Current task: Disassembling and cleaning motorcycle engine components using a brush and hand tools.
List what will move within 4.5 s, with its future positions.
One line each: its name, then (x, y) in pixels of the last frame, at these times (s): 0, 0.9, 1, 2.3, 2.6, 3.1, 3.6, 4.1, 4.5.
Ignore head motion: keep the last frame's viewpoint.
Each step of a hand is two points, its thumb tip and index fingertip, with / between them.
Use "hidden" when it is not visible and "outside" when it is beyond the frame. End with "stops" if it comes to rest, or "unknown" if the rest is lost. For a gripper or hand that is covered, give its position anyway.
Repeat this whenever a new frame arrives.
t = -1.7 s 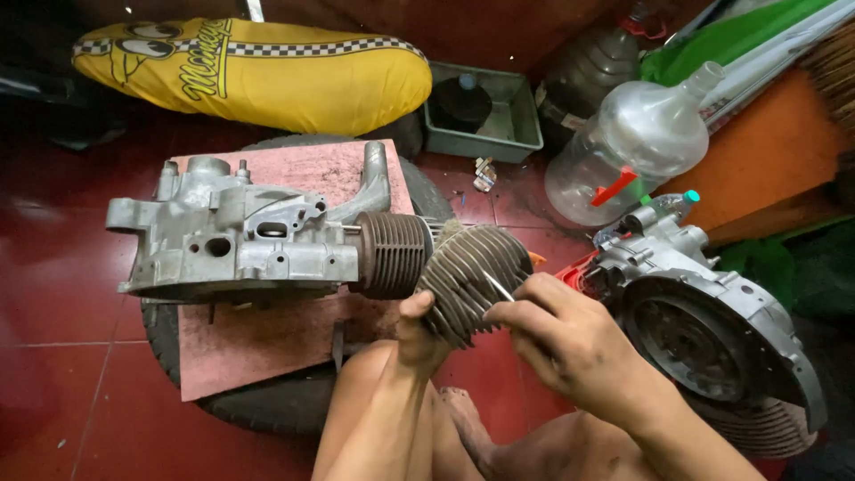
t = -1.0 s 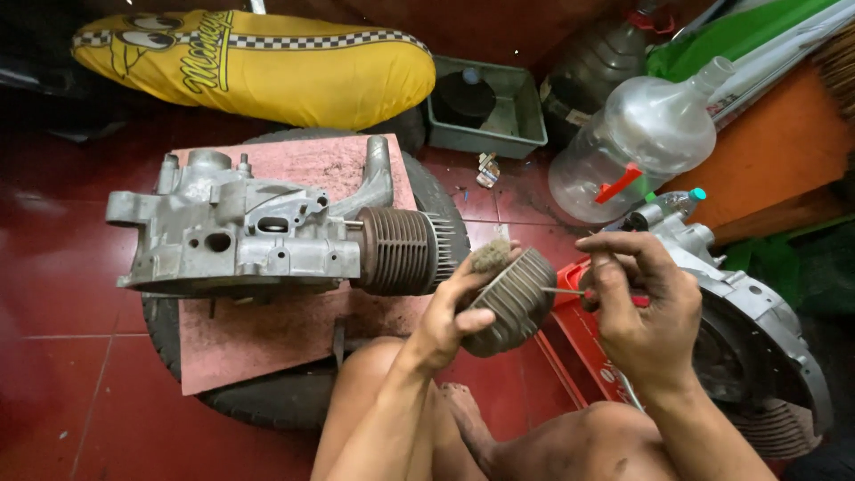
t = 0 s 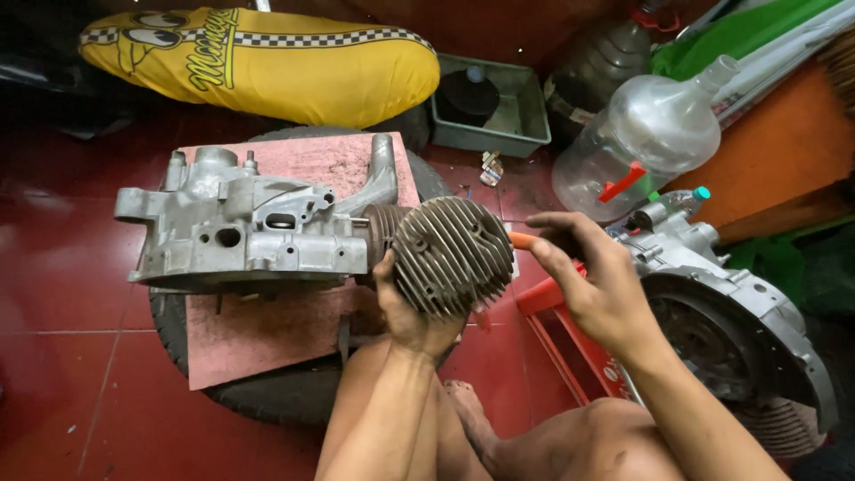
large round finned cylinder head: (453, 257) (446, 258) (445, 258) (450, 248) (453, 250) (456, 252) (483, 270) (483, 264) (486, 261)
orange-handled paintbrush: (520, 240) (515, 243) (515, 243) (522, 234) (526, 239) (520, 243) (540, 266) (451, 215) (453, 217)
small red-handled screwdriver: (481, 317) hidden hidden hidden (573, 262) (509, 266) (525, 284) (533, 287) (518, 304)
left hand: (392, 254)/(438, 218) (378, 255)/(426, 223) (377, 258)/(423, 222) (394, 247)/(445, 209) (391, 239)/(446, 203) (394, 251)/(434, 219) (430, 260)/(467, 244) (449, 271)/(469, 246) (456, 273)/(476, 265)
right hand: (539, 248)/(533, 226) (549, 274)/(538, 251) (551, 292)/(541, 285) (479, 343)/(473, 337) (575, 255)/(579, 242) (525, 289)/(508, 259) (545, 301)/(530, 282) (549, 306)/(535, 293) (519, 316)/(524, 305)

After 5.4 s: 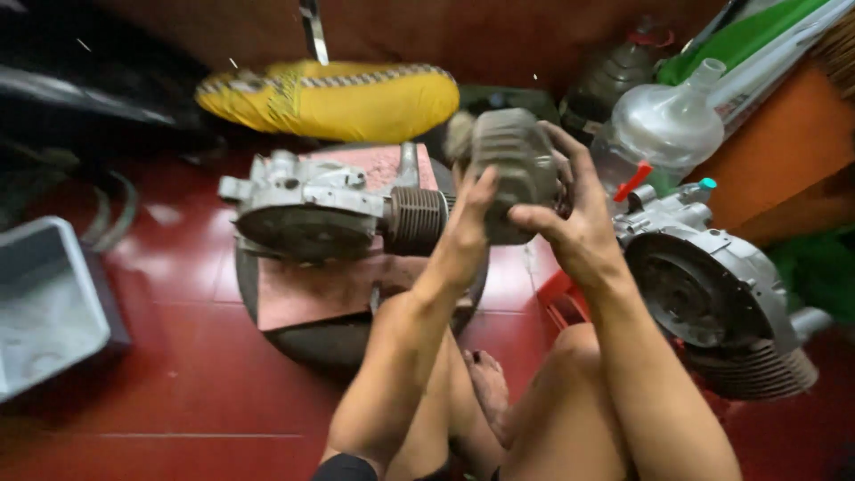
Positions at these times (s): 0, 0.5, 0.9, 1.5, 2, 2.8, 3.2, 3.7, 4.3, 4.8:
large round finned cylinder head: (513, 174) (489, 142) (490, 153) outside outside (839, 442) (836, 477) (787, 455) (782, 443) (785, 448)
orange-handled paintbrush: (460, 136) (406, 27) (451, 95) outside outside outside outside (727, 246) (751, 248) (752, 253)
left hand: (482, 186)/(509, 161) (437, 104)/(412, 82) (492, 131)/(472, 100) outside outside outside outside (785, 317)/(795, 302) (836, 318)/(845, 300) (830, 324)/outside
right hand: (509, 210)/(545, 123) (563, 144)/(504, 142) (570, 142)/(511, 143) outside outside outside/(854, 468) outside outside outside/(810, 458) outside/(814, 466)

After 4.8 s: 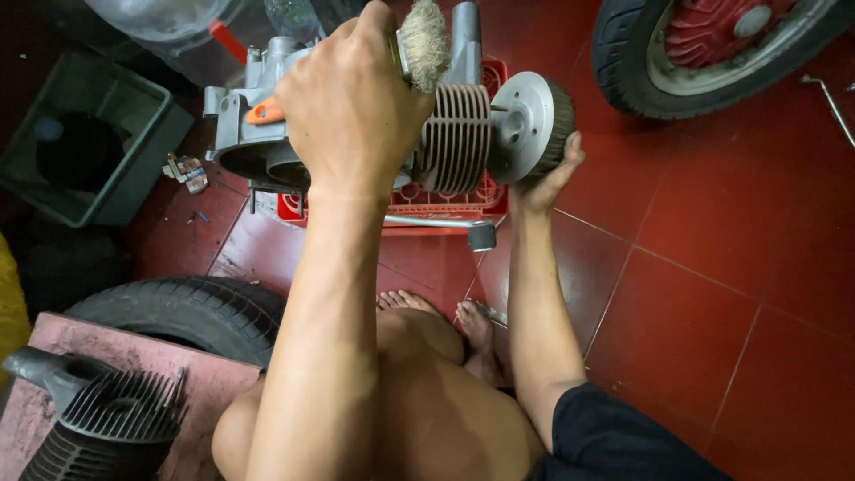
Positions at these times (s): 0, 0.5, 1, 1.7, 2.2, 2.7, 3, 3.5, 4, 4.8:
large round finned cylinder head: (530, 128) (530, 130) (525, 138) (532, 135) (530, 129) (528, 131) (525, 124) (526, 130) (512, 126) (504, 120)
orange-handled paintbrush: (272, 110) (270, 116) (271, 113) (272, 104) (276, 92) (275, 95) (268, 96) (274, 107) (271, 109) (279, 119)
left hand: (399, 69)/(381, 34) (394, 66)/(380, 25) (393, 63)/(376, 43) (397, 65)/(391, 14) (422, 45)/(390, 45) (411, 54)/(386, 43) (402, 62)/(382, 50) (402, 68)/(386, 54) (396, 76)/(381, 51) (391, 76)/(380, 57)
right hand: (580, 144)/(553, 112) (570, 146)/(539, 112) (542, 160)/(548, 98) (565, 144)/(554, 92) (564, 135)/(550, 87) (568, 139)/(534, 104) (575, 132)/(539, 125) (558, 121)/(527, 79) (538, 118)/(508, 80) (558, 75)/(520, 66)

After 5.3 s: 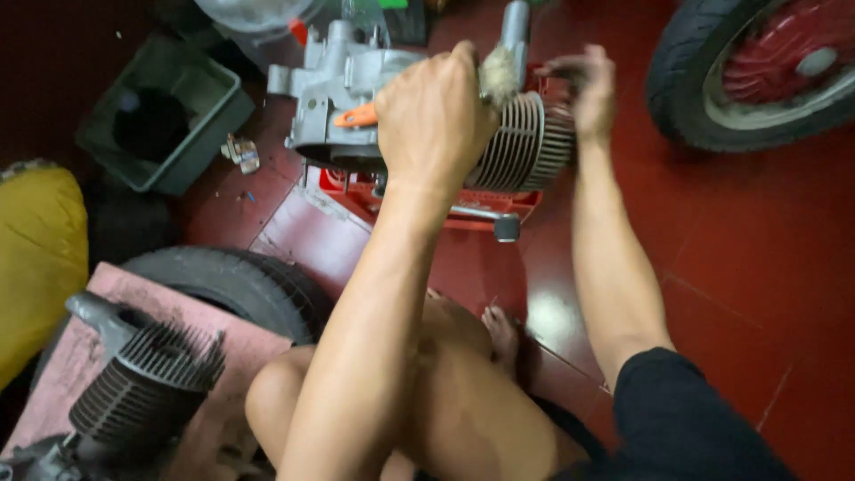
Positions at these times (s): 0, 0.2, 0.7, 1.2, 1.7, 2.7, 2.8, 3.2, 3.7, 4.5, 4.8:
orange-handled paintbrush: (363, 116) (359, 116) (487, 134) (554, 226) (585, 211) (283, 405) (321, 397) (287, 412) (287, 399) stops
rusty metal hammer: hidden hidden (292, 477) (292, 477) (292, 477) (292, 477) (292, 477) (292, 477) outside (367, 469) outside
silver engine crankcase with long studs: (53, 462) (53, 462) (53, 462) (53, 462) (53, 462) (53, 462) outside outside (166, 464) (172, 445) (173, 445)
rusty finned cylinder barrel: (134, 405) (134, 405) (134, 405) (134, 405) (134, 405) (134, 405) (191, 475) (190, 444) (213, 404) (195, 423) (200, 430)
left hand: (473, 95)/(459, 83) (465, 97)/(459, 87) (521, 127)/(517, 115) (639, 211)/(631, 246) (615, 210)/(598, 198) outside outside outside outside outside outside
right hand: (608, 59)/(551, 80) (601, 48)/(554, 77) (662, 164)/(617, 192) (564, 291)/(563, 270) (639, 285)/(622, 277) (295, 468)/(294, 444) (305, 441)/(312, 417) (285, 443)/(267, 421) outside outside outside

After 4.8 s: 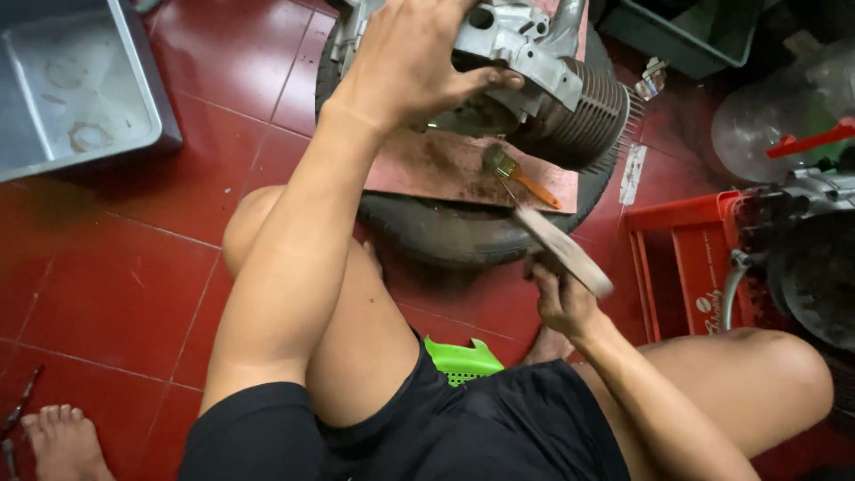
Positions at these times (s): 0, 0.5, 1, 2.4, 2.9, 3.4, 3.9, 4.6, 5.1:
rusty metal hammer: (564, 265) (568, 249) (524, 294) (473, 217) stops
silver engine crankcase with long studs: (461, 64) (463, 56) (447, 54) (432, 37) (435, 20) stops
small dark finned cylinder head: (624, 123) (624, 123) (624, 123) (624, 123) (630, 130) (708, 236) (619, 394) (613, 401) hidden
rusty finned cylinder barrel: (577, 115) (579, 118) (567, 120) (595, 99) (619, 82) stops
left hand: (513, 80)/(482, 3) (520, 85)/(478, 7) (524, 87)/(498, 19) (563, 62)/outside (597, 73)/(602, 31) (799, 244)/(746, 189) (655, 395)/(625, 379) (664, 352)/(648, 348) (650, 118)/(626, 122)
right hand: (531, 267)/(518, 228) (545, 272)/(545, 258) (529, 273)/(528, 263) (729, 109)/(806, 15) (685, 108)/(741, 33) (733, 242)/(772, 220) (628, 391)/(662, 403) (609, 388)/(649, 407) (668, 171)/(671, 157)

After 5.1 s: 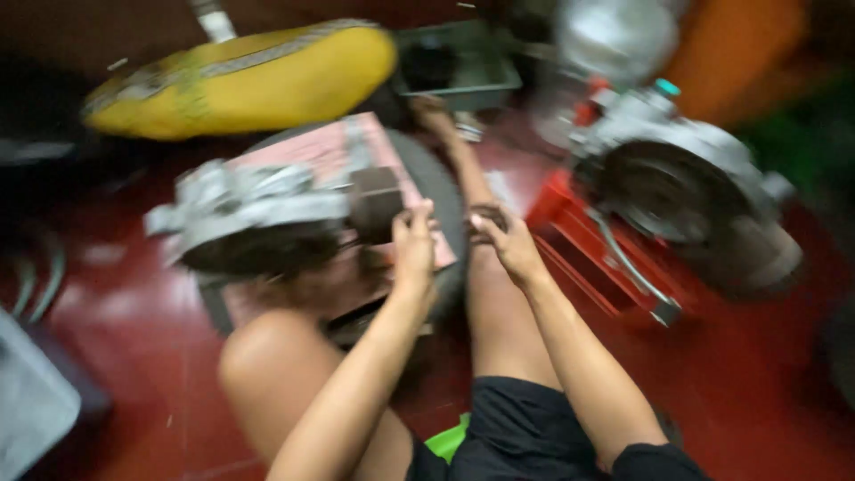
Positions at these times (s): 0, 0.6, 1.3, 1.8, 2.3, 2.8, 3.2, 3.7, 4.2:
rusty finned cylinder barrel: (375, 203) (379, 218) (508, 261) (688, 406) outside outside outside (646, 474) hidden
left hand: (428, 205)/(425, 210) (386, 225)/(363, 240) (531, 299)/(491, 284) (682, 451)/(652, 424) (641, 422)/(625, 416) (642, 435)/(628, 428) (648, 422)/(636, 417) (633, 404)/(626, 398) (378, 340)/(379, 334)
right hand: (477, 223)/(479, 208) (381, 181)/(376, 192) (528, 248)/(518, 240) (727, 408)/(724, 406) outside outside outside (625, 464)/(670, 466) (433, 317)/(434, 301)

